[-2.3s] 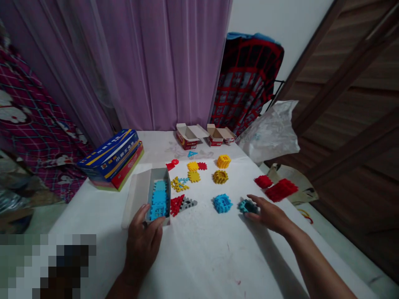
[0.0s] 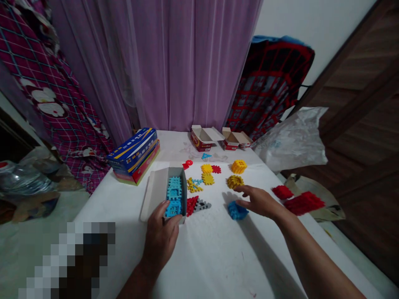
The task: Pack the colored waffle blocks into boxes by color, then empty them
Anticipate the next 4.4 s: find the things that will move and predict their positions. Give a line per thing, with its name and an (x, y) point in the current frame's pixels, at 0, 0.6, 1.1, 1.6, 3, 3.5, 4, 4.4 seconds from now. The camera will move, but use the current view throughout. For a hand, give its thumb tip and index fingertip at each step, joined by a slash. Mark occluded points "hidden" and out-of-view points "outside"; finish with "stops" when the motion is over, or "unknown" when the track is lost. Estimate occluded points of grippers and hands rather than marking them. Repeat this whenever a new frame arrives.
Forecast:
blue square waffle block stack: (238, 210) (236, 211) (204, 181) (177, 173) (173, 200) (175, 191) (173, 198) (172, 208)
right hand: (238, 202)/(232, 193) (245, 219)/(226, 202) (209, 192)/(197, 173) (180, 180)/(175, 162) (174, 216)/(169, 192) (173, 203)/(172, 183) (179, 191)/(175, 190) (172, 202)/(173, 202)

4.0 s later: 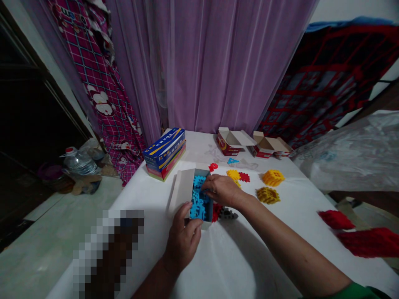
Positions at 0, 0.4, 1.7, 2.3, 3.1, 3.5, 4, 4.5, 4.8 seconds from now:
red cardboard box: (196, 197) (195, 196) (197, 196) (198, 196) (196, 196) (196, 196) (183, 198) (182, 202) (181, 203)
blue square waffle block stack: (199, 199) (198, 210) (201, 199) (201, 199) hidden hidden hidden hidden hidden
small light blue waffle piece: hidden hidden (221, 186) (230, 176) (203, 180) hidden hidden hidden hidden
left hand: (194, 224)/(201, 223) (195, 224)/(201, 222) (194, 223)/(199, 222) (195, 223)/(201, 222) (195, 223)/(201, 223) (207, 225)/(203, 222) (172, 222)/(173, 214) (155, 231)/(147, 216) (152, 231)/(143, 217)
right hand: (205, 194)/(201, 192) (197, 203)/(198, 203) (226, 190)/(222, 186) (235, 177)/(232, 173) (211, 191)/(206, 189) (214, 173)/(209, 166) (208, 183)/(209, 173) (216, 184)/(211, 180) (219, 181)/(215, 175)

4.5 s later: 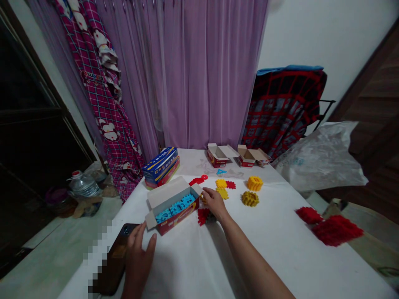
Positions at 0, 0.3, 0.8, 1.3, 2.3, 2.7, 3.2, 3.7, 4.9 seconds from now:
blue triangular waffle piece: (221, 172) (221, 172) (220, 173) (223, 167) (175, 200) (177, 207) hidden hidden hidden
left hand: (151, 235)/(145, 224) (148, 234)/(142, 224) (162, 229)/(157, 202) (169, 227)/(163, 206) (175, 199)/(170, 209) (155, 203)/(157, 206) (147, 208)/(149, 210) (145, 230)/(147, 236) (156, 217)/(149, 204)
right hand: (203, 192)/(200, 189) (206, 189)/(204, 185) (223, 175)/(220, 174) (221, 166)/(222, 169) (181, 202)/(177, 200) (183, 209)/(181, 207) (184, 202)/(182, 202) (204, 179)/(204, 182) (195, 198)/(193, 188)

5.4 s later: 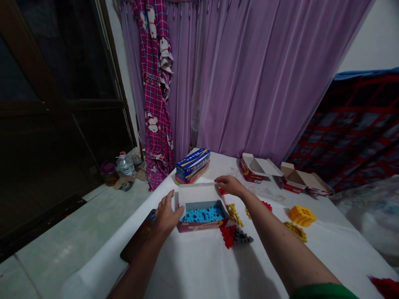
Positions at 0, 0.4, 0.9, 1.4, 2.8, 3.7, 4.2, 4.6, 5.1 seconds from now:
red cardboard box: (202, 214) (202, 214) (202, 213) (201, 212) (207, 208) (226, 165) (222, 168) stops
red cardboard box: (256, 168) (256, 168) (256, 168) (256, 168) (256, 168) (256, 168) (256, 166) (262, 161) (206, 192)
left hand: (179, 206)/(172, 191) (179, 192)/(182, 190) (181, 212)/(185, 208) (182, 209)/(187, 202) (200, 213)/(203, 194) (234, 169)/(230, 161) (252, 171)/(252, 172) (275, 175)/(269, 174) (257, 211)/(247, 207)
right hand: (216, 186)/(213, 184) (222, 190)/(220, 192) (228, 211)/(222, 207) (223, 209)/(215, 202) (263, 223)/(258, 211) (395, 251)/(389, 239) outside outside (288, 244)/(278, 232)

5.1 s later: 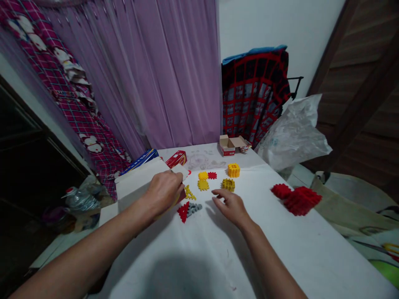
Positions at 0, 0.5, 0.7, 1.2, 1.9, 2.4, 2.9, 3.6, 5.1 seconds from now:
red cardboard box: (143, 189) (139, 205) (143, 203) (148, 204) (158, 202) (167, 208) (164, 205) (165, 203) (165, 207)
gray triangular waffle block stack: (194, 208) (188, 210) (188, 211) (202, 209) (234, 206) (241, 206) stops
red triangular waffle block stack: (183, 212) (182, 214) (183, 215) (197, 213) (227, 208) stops
left hand: (182, 186)/(177, 186) (167, 200)/(165, 200) (167, 200)/(164, 200) (174, 193)/(173, 192) (190, 191)/(185, 191) (156, 243)/(160, 227) (170, 225)/(173, 220) (174, 226)/(176, 218) (133, 166)/(131, 164)
right hand: (216, 198)/(211, 193) (193, 221)/(179, 205) (192, 219)/(183, 208) (204, 217)/(198, 207) (239, 212)/(227, 198) (252, 204)/(247, 203) (253, 207)/(250, 203) (243, 212)/(241, 198) (242, 211)/(243, 202)

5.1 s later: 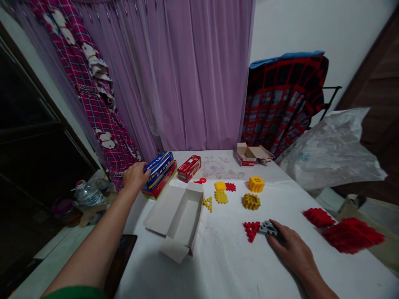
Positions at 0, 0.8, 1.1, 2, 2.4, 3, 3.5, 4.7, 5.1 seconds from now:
red cardboard box: (182, 221) (182, 221) (182, 221) (182, 221) (182, 221) (182, 221) (185, 217) (187, 210) (183, 207)
gray triangular waffle block stack: (268, 228) (269, 229) (269, 229) (268, 229) (268, 228) (271, 224) (277, 215) (273, 215) (273, 215)
left hand: (150, 169)/(147, 166) (151, 170)/(147, 172) (149, 168)/(147, 172) (152, 170)/(149, 170) (154, 171)/(153, 167) (164, 188)/(163, 176) (180, 217)/(177, 201) (203, 245)/(203, 227) (197, 235)/(194, 229)
right hand: (270, 235)/(269, 222) (270, 235)/(270, 224) (270, 235)/(269, 224) (269, 234)/(269, 222) (271, 234)/(269, 221) (272, 228)/(273, 219) (280, 220)/(284, 211) (223, 226)/(217, 216) (225, 201)/(228, 193)

